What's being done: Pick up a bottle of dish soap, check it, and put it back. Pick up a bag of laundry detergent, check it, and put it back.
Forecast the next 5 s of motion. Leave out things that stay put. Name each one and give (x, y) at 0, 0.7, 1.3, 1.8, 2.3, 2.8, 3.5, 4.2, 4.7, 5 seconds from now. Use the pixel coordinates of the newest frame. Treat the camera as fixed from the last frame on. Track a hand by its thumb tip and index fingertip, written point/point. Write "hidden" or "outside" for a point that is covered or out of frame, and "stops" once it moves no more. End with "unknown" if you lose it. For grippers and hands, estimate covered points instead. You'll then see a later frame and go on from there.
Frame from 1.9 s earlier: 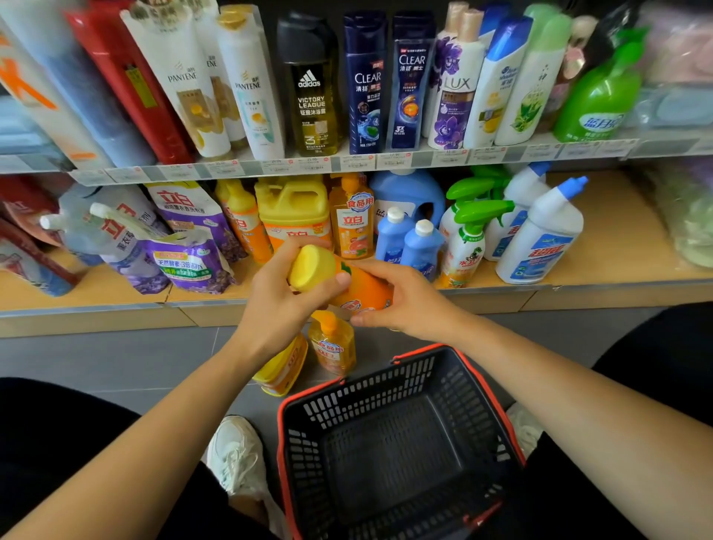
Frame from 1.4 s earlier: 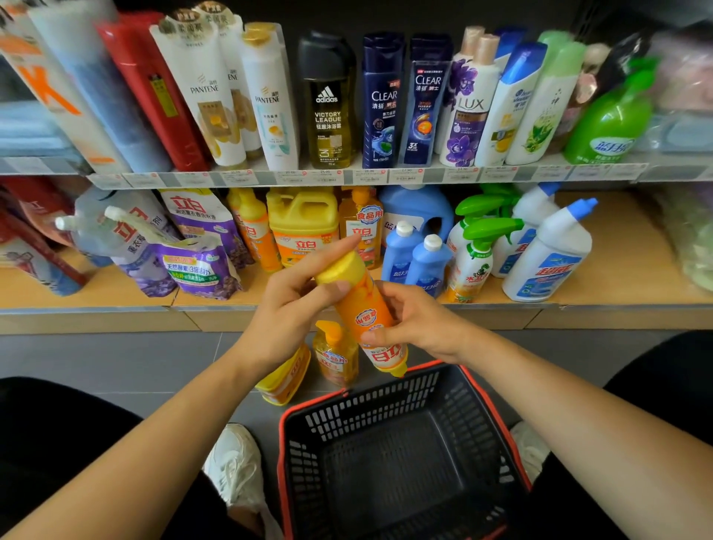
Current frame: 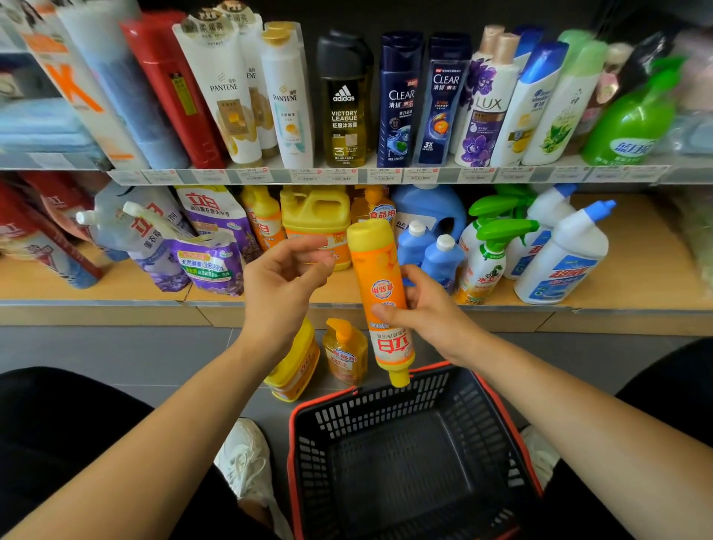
slim orange dish soap bottle with yellow cap: (382, 298) (393, 259) (236, 299) (252, 335) stops
purple and white detergent pouch with yellow top: (205, 259) (205, 259) (205, 259) (178, 252) (185, 244) (264, 238) (330, 313) (392, 313) (382, 319) (388, 301)
left hand: (329, 259)/(325, 241) (365, 321)/(352, 304) (248, 276)/(237, 262) (265, 334)/(255, 320) (238, 308)/(229, 306) (224, 234)/(228, 231) (351, 262)/(323, 283) (351, 273)/(355, 263) (351, 281)/(360, 276) (352, 280)/(364, 253)
right hand: (371, 309)/(378, 276) (402, 258)/(390, 255) (312, 296)/(311, 280) (220, 254)/(224, 227) (220, 224)/(233, 228) (308, 186)/(319, 206) (364, 273)/(359, 259) (378, 271)/(371, 276) (371, 281)/(357, 279) (383, 264)/(373, 264)

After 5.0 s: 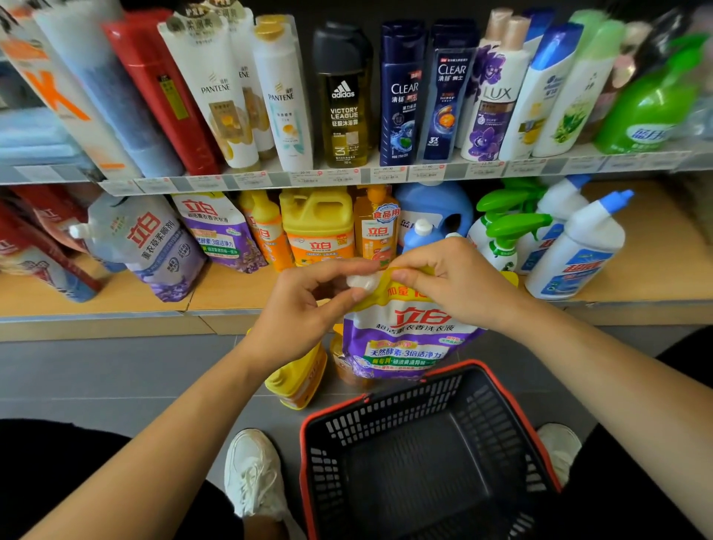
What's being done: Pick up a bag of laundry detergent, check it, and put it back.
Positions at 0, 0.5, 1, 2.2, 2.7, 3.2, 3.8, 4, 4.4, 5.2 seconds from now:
purple and white detergent pouch with yellow top: (410, 325) (425, 290) (410, 256) (381, 317) (377, 341) (389, 331) (408, 313) (387, 324) (392, 334) (402, 314)
left hand: (362, 290)/(373, 261) (356, 325)/(353, 318) (319, 270)/(314, 280) (369, 246)/(381, 222) (386, 266)/(388, 272) (367, 311)/(375, 285) (382, 323)/(387, 273) (343, 281)/(357, 271) (370, 304)/(360, 288) (380, 369)/(383, 307)
right hand: (393, 271)/(382, 271) (433, 218)/(421, 212) (480, 208)/(479, 227) (399, 266)/(388, 263) (395, 282)/(380, 275) (400, 274)/(389, 270) (408, 253)/(402, 245) (398, 270)/(392, 263) (388, 275)/(383, 274) (414, 241)/(401, 243)

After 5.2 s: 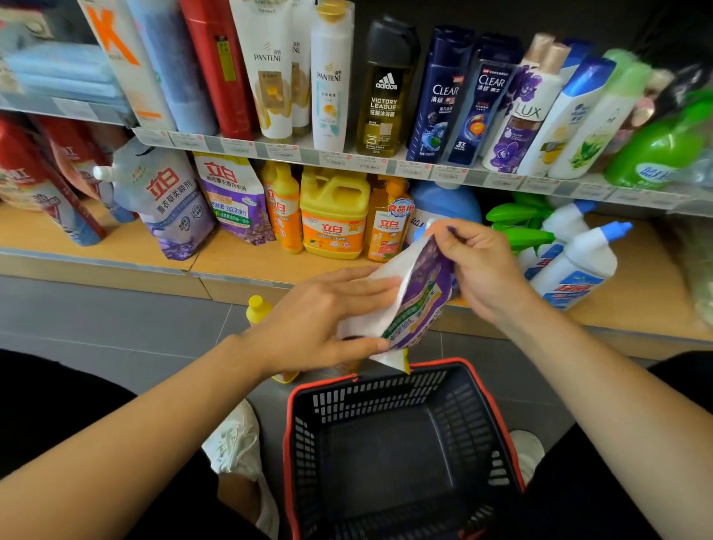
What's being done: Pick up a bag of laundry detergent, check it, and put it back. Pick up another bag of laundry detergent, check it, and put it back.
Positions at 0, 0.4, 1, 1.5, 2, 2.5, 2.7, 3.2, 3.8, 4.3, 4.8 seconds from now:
purple and white detergent pouch with yellow top: (410, 298) (423, 283) (416, 278) (408, 271) (408, 249) (376, 234) (344, 233) (174, 390) stops
purple and white detergent pouch with yellow top: (235, 198) (235, 198) (235, 198) (235, 198) (235, 198) (235, 198) (235, 198) (235, 198) (235, 198) (228, 193) (216, 212)
left hand: (387, 341)/(397, 286) (388, 336)/(389, 307) (382, 306)/(384, 282) (361, 270)/(344, 236) (383, 319)/(385, 315) (316, 243)/(320, 248) (279, 209)/(279, 217) (83, 11)/(33, 57) (167, 238)/(148, 237) (184, 236)/(185, 224) (169, 214)/(152, 203)
right hand: (433, 232)/(423, 231) (468, 211)/(458, 215) (467, 210)/(458, 210) (480, 195)/(466, 197) (489, 179)/(478, 180) (479, 215)/(474, 212) (438, 256)/(437, 252) (283, 277)/(287, 244) (220, 265)/(229, 243) (231, 191)/(246, 174) (229, 192)/(244, 206)

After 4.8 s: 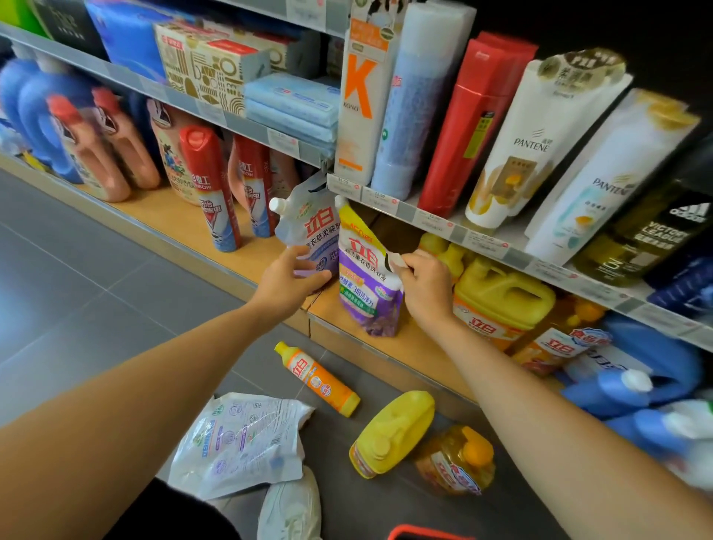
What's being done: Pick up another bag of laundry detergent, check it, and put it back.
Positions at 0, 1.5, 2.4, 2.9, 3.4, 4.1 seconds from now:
purple and white detergent pouch with yellow top: (368, 273) (516, 476) outside outside outside (653, 491)
left hand: (328, 268)/(311, 247) (560, 421)/(553, 389) (631, 483)/(606, 452) (615, 508)/(617, 486) (620, 476)/(594, 451) (501, 455)/(499, 456)
right hand: (394, 261)/(404, 279) (570, 391)/(600, 447) (646, 529)/outside (651, 506)/(622, 485) (647, 498)/(618, 479) outside

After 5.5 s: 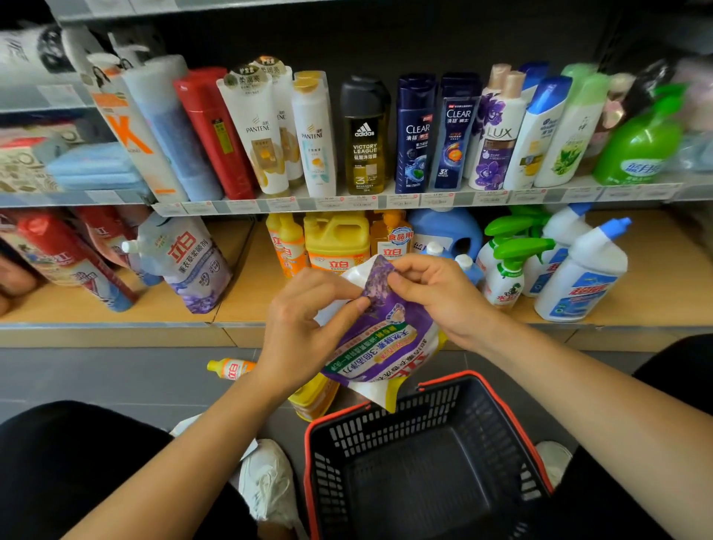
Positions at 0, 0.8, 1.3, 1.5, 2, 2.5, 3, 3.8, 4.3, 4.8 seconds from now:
purple and white detergent pouch with yellow top: (379, 334) (417, 301) (412, 294) (409, 305) (390, 345) (412, 293) (398, 300) (406, 340) (415, 289) (395, 294)
left hand: (363, 297)/(360, 293) (390, 376)/(398, 325) (375, 330)/(359, 285) (381, 339)/(375, 317) (379, 310)/(343, 353) (385, 361)/(376, 311) (351, 278)/(361, 283) (376, 321)/(369, 288) (332, 306)/(340, 311) (331, 269)/(341, 285)
right hand: (389, 279)/(382, 275) (430, 245)/(422, 243) (434, 238)/(426, 236) (428, 244)/(421, 242) (404, 277)/(394, 274) (441, 227)/(433, 227) (463, 246)/(451, 234) (403, 302)/(409, 290) (456, 232)/(459, 234) (458, 248)/(456, 259)

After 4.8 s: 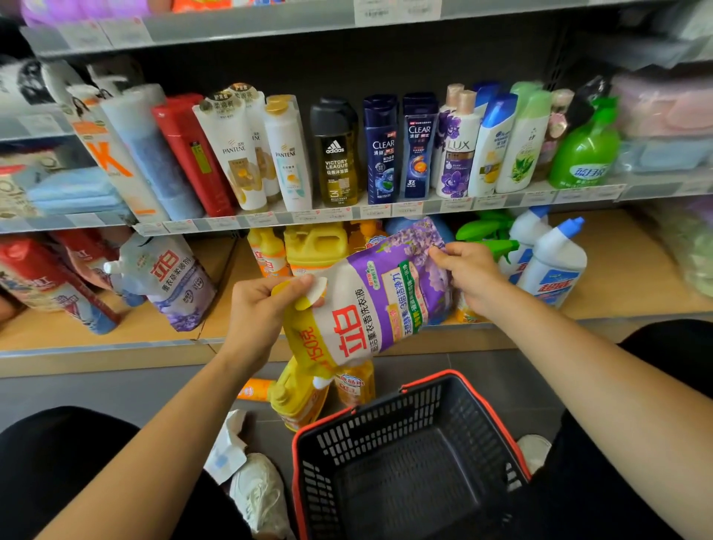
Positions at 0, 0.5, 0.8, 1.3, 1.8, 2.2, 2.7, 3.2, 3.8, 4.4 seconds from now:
purple and white detergent pouch with yellow top: (370, 298) (338, 338) (342, 357) (355, 333) (364, 307) (331, 297) (194, 305) (227, 375) (260, 379) (251, 372)
left hand: (307, 277)/(317, 291) (343, 273)/(335, 302) (340, 281)/(338, 301) (317, 309)/(325, 295) (294, 307)/(300, 301) (255, 294)/(254, 285) (119, 290)/(105, 286) (203, 368)/(192, 369) (229, 381)/(233, 382) (148, 276)/(143, 276)
right hand: (428, 252)/(427, 263) (371, 297)/(364, 265) (355, 294)/(348, 303) (374, 278)/(366, 278) (392, 256)/(385, 259) (359, 249)/(353, 251) (247, 261)/(237, 267) (262, 327)/(264, 333) (282, 357)/(284, 341) (258, 283)/(256, 245)

